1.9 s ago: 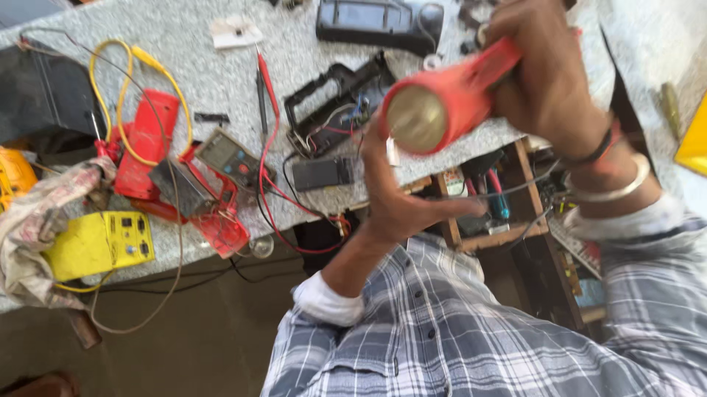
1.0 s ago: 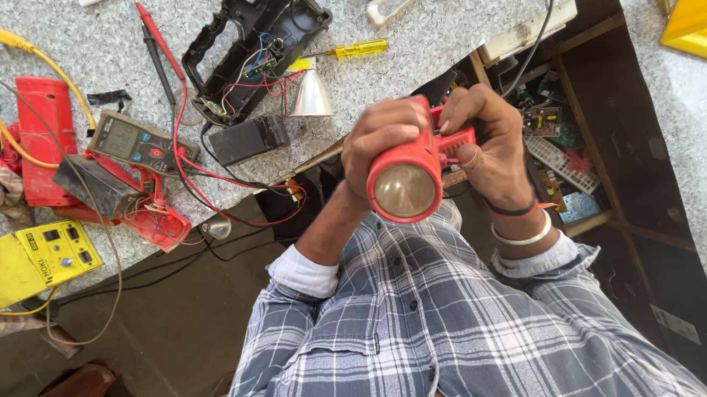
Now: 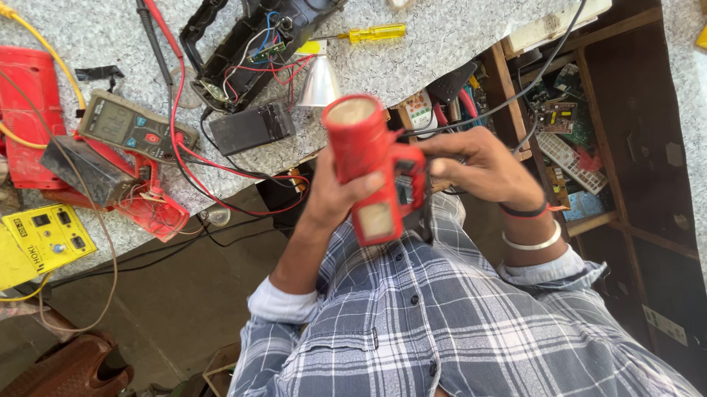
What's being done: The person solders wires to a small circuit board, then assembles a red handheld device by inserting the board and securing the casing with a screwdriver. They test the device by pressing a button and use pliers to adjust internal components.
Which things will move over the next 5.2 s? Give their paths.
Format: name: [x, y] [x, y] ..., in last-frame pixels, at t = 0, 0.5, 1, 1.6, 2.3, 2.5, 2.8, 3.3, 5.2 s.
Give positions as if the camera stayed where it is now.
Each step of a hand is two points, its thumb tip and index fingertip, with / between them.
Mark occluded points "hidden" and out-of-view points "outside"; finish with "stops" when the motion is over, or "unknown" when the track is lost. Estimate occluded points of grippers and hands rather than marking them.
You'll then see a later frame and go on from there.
red handheld flashlight: [368, 168] [290, 214] [300, 229] [277, 243] [303, 218] [316, 207] [302, 210] [290, 219] [246, 254]
black charger adapter with cable: [447, 85] [447, 85] [467, 132] [342, 174] [339, 159] stops
left hand: [378, 179]/[381, 128] [257, 212]/[294, 178] [258, 229]/[297, 190] [239, 246]/[274, 204] [267, 214]/[305, 176] [283, 203]/[321, 168] [266, 209]/[304, 174] [265, 217]/[289, 180] [214, 263]/[245, 213]
right hand: [437, 157]/[418, 139] [464, 107]/[481, 83] [454, 152]/[465, 130] [344, 179]/[345, 160] [420, 202]/[425, 201] [566, 109]/[577, 108] [512, 146]/[521, 145] [378, 201]/[370, 180] unknown

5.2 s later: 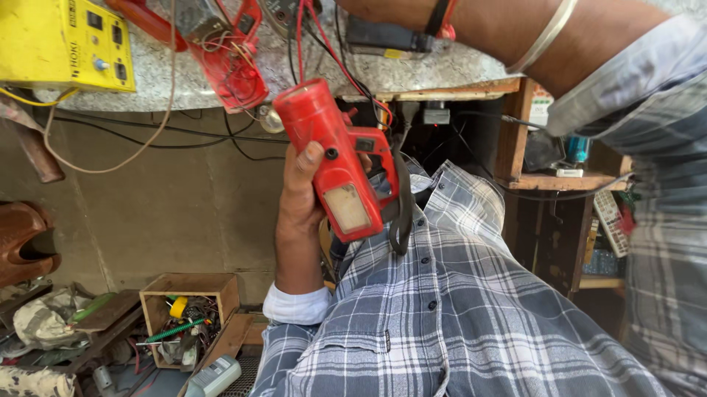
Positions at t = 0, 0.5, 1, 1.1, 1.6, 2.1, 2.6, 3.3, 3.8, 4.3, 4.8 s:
red handheld flashlight: [334, 160] [325, 147] [318, 150] [309, 148] [315, 128] [301, 145] [318, 131] [317, 138] [302, 132] [364, 117] [384, 116]
black charger adapter with cable: [436, 114] [436, 114] [435, 112] [436, 112] [431, 109] [424, 97] [339, 71] [347, 68] [501, 51] [392, 114] [414, 121]
black rectangular battery: [387, 37] [387, 37] [387, 37] [386, 36] [382, 30] [376, 21] [393, 22] stops
left hand: [311, 149]/[341, 118] [299, 130]/[331, 108] [296, 135]/[325, 107] [284, 134]/[313, 102] [290, 119]/[312, 85] [269, 136]/[300, 92] [286, 118]/[323, 82] [284, 123]/[318, 94] [270, 135]/[283, 90] [355, 128]/[347, 76] [356, 108]/[387, 72]

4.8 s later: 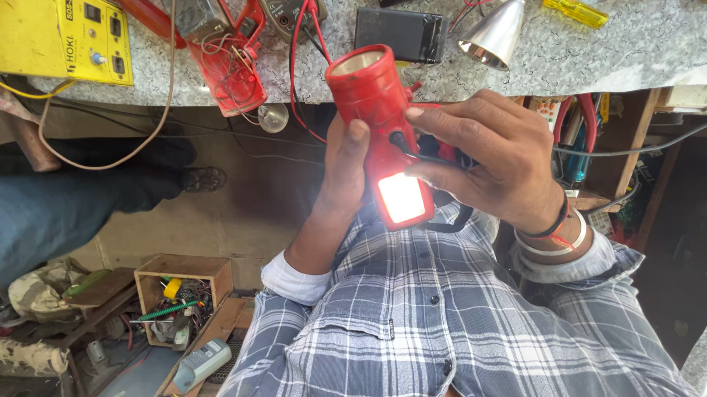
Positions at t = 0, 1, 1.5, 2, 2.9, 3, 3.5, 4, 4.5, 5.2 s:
red handheld flashlight: [383, 135] [397, 184] [383, 146] [383, 128] [381, 141] [383, 139] [390, 142] [348, 137] [481, 155] [614, 73]
black charger adapter with cable: [411, 150] [448, 208] [420, 197] [427, 185] [477, 115] [476, 112] [466, 114] [679, 108] hidden hidden
left hand: [354, 129]/[390, 88] [415, 216]/[414, 145] [394, 189]/[394, 115] [400, 169]/[376, 103] [375, 171]/[373, 107] [375, 171]/[373, 107] [385, 166]/[400, 109] [302, 138]/[339, 89] [529, 195]/[522, 102] [548, 148]/[568, 81]
right hand: [412, 181]/[418, 123] [444, 168]/[449, 160] [428, 170]/[444, 146] [402, 173]/[422, 156] [432, 141]/[440, 98] [436, 144]/[447, 92] [434, 130]/[446, 122] [693, 99]/[689, 89] [555, 213]/[568, 109] [661, 107]/[698, 43]

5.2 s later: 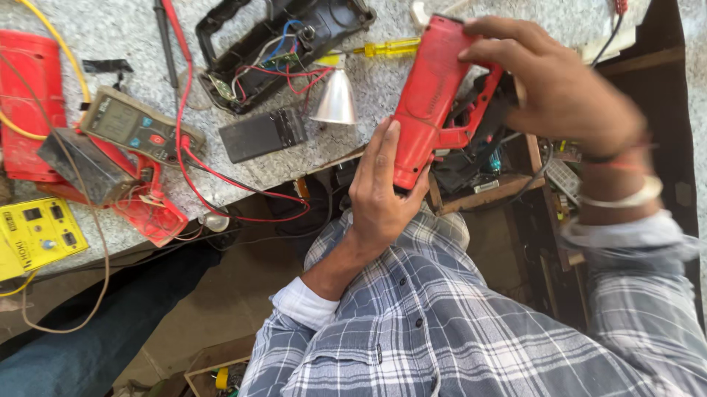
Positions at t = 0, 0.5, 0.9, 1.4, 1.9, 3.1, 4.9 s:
red handheld flashlight: [433, 99] [427, 116] [434, 77] [437, 59] [440, 57] [448, 53] [432, 73]
yellow-handled screwdriver: [387, 49] [371, 49] [448, 57] [581, 71] [568, 68] [546, 41] [507, 72]
left hand: [425, 170]/[394, 125] [423, 172]/[379, 129] [424, 148]/[381, 109] [415, 125]/[383, 82] [417, 122]/[385, 80] [426, 111]/[400, 67] [402, 82]/[396, 66]
right hand: [490, 107]/[474, 59] [381, 52]/[381, 18] unknown

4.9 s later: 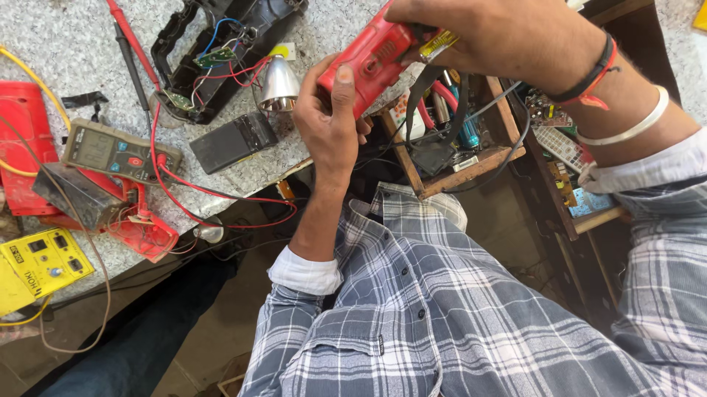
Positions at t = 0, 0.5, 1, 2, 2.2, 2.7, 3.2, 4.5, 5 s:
red handheld flashlight: [373, 57] [371, 60] [393, 36] [398, 42] [399, 41] [406, 33] [368, 50] [384, 23] [373, 42]
yellow-handled screwdriver: [439, 44] [423, 47] [566, 19] [475, 41] [496, 36] [488, 40] [496, 34] [536, 21] [383, 70]
left hand: [344, 71]/[344, 57] [342, 74]/[341, 60] [381, 92]/[345, 52] [385, 99]/[350, 61] [386, 99]/[349, 59] [392, 98]/[362, 62] [451, 48]/[441, 27] [393, 74]/[343, 27] [385, 92]/[329, 53]
right hand: [430, 55]/[397, 8] [414, 62]/[398, 18] outside [479, 51]/[511, 40] [487, 51]/[506, 39] [490, 57]/[511, 41] [481, 55]/[514, 13] [521, 35]/[542, 7] [381, 80]/[370, 32]

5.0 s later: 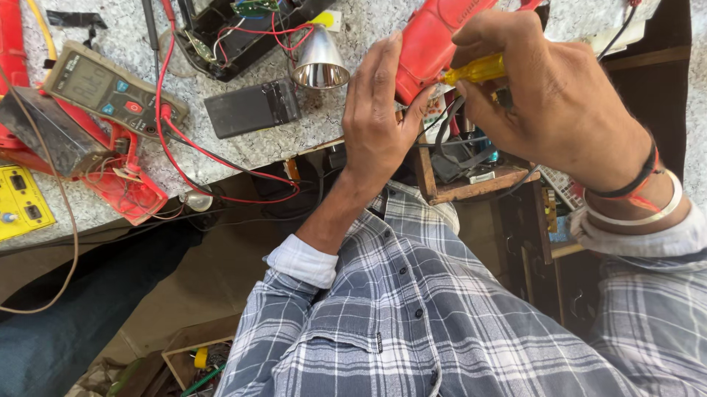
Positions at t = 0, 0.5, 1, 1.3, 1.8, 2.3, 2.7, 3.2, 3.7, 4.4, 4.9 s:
red handheld flashlight: [440, 35] [438, 31] [436, 30] [439, 24] [446, 16] [448, 16] [458, 20] [446, 31] [438, 35] [443, 32] [436, 31]
yellow-handled screwdriver: [475, 71] [448, 72] [429, 75] [429, 77] [429, 72] [428, 67] [504, 52] [492, 94] [483, 96] [446, 84] [420, 76]
left hand: [433, 91]/[394, 36] [428, 86]/[392, 35] [424, 93]/[392, 32] [423, 87]/[392, 30] [423, 85]/[392, 30] [418, 94]/[394, 30] [422, 87]/[399, 33] [418, 84]/[396, 41] [417, 86]/[391, 39] [414, 86]/[391, 38] [410, 86]/[386, 36]
right hand: [461, 80]/[482, 27] [437, 85]/[449, 47] [431, 101]/[469, 80] [438, 97]/[449, 77] [449, 89]/[460, 70] [450, 96]/[440, 75] [493, 76]/[510, 23] [473, 100]/[514, 50] [458, 103]/[505, 60] [432, 109]/[434, 62] [442, 106]/[436, 83]

